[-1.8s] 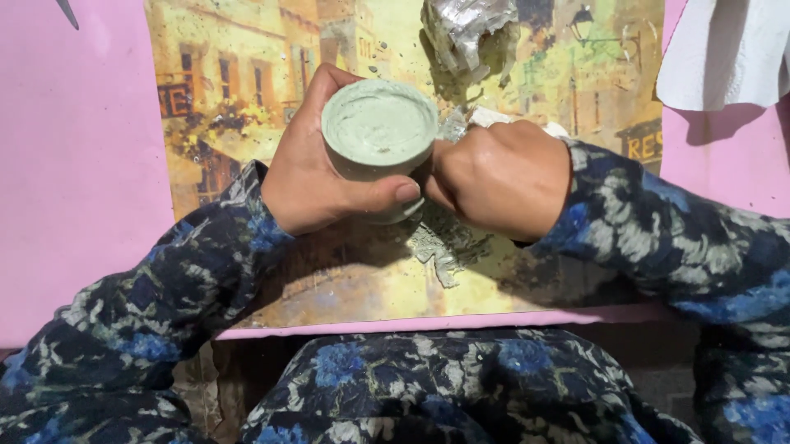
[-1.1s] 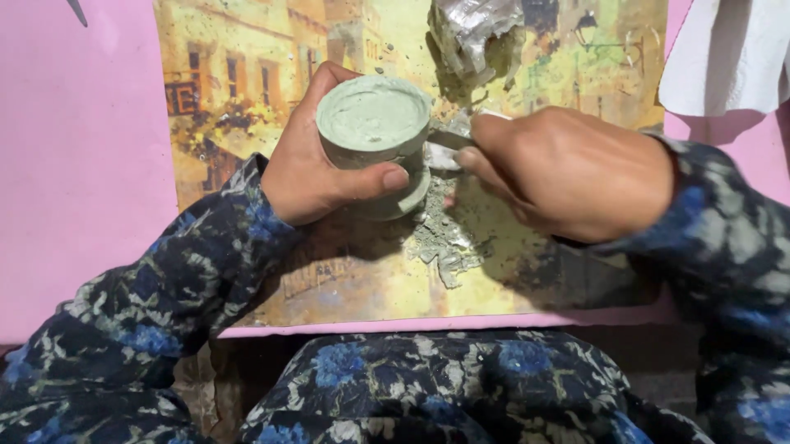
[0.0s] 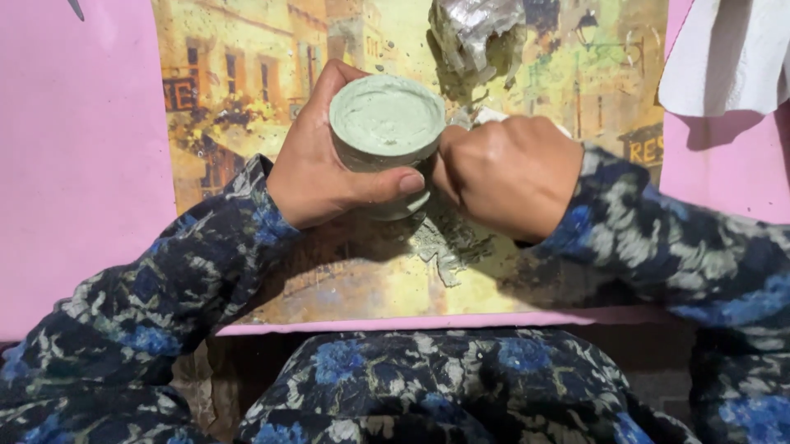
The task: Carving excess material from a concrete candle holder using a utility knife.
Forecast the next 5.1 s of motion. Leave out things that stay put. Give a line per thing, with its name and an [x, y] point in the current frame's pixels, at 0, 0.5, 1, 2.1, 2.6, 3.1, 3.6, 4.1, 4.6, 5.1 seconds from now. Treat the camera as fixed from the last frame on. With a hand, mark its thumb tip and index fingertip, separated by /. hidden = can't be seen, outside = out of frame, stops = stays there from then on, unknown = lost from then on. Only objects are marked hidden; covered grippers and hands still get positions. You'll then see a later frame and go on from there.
gray-green concrete candle holder: [386, 143] [395, 148] [395, 147] [359, 147] [382, 142] [389, 128] [405, 178] [411, 184] [409, 182] [414, 187]
red utility knife: hidden hidden hidden [554, 170] [663, 123] [683, 152] [612, 222] [605, 236] [582, 233] [611, 223]
left hand: [413, 183]/[381, 94] [418, 192]/[389, 100] [423, 189]/[389, 100] [318, 123]/[384, 94] [372, 124]/[375, 65] [390, 133]/[375, 80] [436, 220]/[388, 118] [434, 227]/[395, 131] [438, 219]/[384, 116] [437, 232]/[396, 131]
right hand: [434, 164]/[470, 167] [443, 165]/[476, 174] [438, 165]/[469, 169] [517, 102]/[498, 106] outside/[487, 64] [579, 172]/[572, 151] [498, 189]/[488, 163] [486, 182]/[474, 168] [477, 180]/[469, 163] [486, 173]/[473, 165]

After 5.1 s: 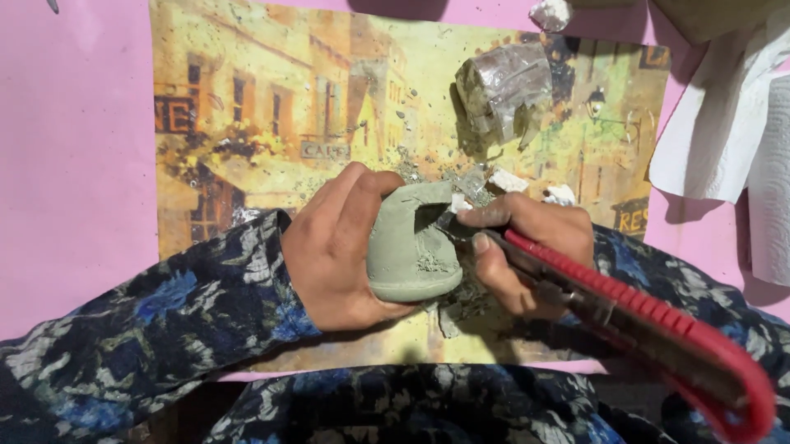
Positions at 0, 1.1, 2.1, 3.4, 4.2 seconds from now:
red utility knife: [605, 308] [578, 332] [591, 329] [587, 302] [607, 301]
right hand: [484, 229]/[470, 215] [471, 243]/[468, 224] [487, 246]/[479, 232] [479, 242]/[473, 224] [490, 246]/[483, 228]

